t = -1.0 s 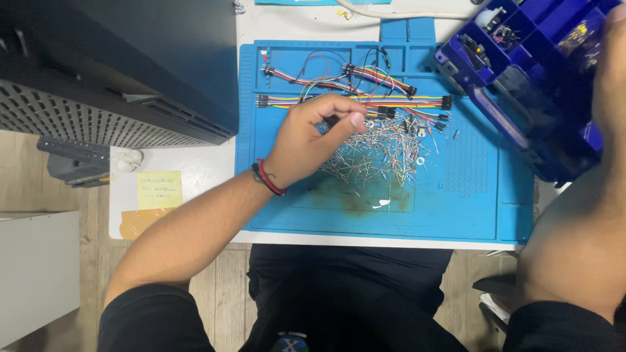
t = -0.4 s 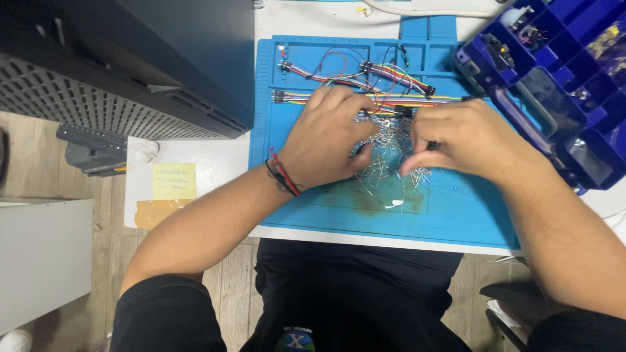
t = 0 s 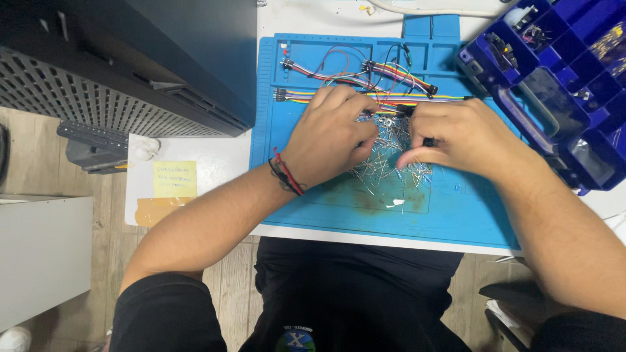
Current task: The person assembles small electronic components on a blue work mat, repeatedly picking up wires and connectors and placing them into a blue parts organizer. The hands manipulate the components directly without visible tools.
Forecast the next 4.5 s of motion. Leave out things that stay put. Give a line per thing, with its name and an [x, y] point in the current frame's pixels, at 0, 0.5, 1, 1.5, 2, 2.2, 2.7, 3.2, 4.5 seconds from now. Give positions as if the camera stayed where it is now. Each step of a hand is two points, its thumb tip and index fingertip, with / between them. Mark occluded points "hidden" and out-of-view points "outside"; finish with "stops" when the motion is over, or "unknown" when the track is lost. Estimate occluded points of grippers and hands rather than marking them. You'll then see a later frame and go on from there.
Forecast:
left hand: [373, 133]/[365, 137] [388, 134]/[384, 136] [394, 141]/[394, 138] [386, 139]/[390, 135] [385, 132]/[392, 129] [388, 135]/[392, 134] [392, 143]/[399, 141] [390, 137]/[396, 133] [390, 137]/[393, 124]
right hand: [398, 166]/[422, 147] [397, 139]/[400, 130] [402, 136]/[408, 131] [399, 135]/[399, 139] [408, 129]/[414, 122] [400, 134]/[402, 134] [401, 139]/[406, 142] [403, 139]/[405, 140] [396, 135]/[397, 129]

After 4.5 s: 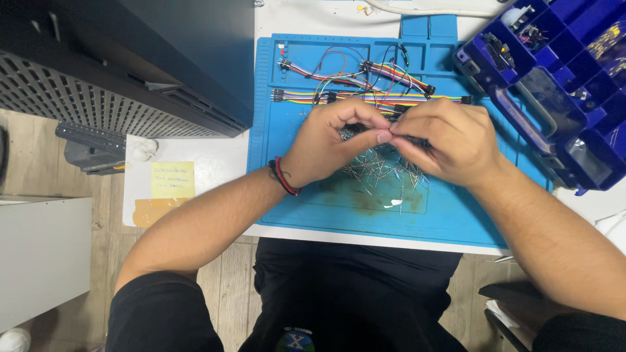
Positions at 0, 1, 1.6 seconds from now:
left hand: [387, 138]/[390, 125] [392, 145]/[388, 134] [392, 146]/[389, 143]
right hand: [392, 135]/[393, 130] [399, 134]/[409, 136] [399, 138]/[408, 139]

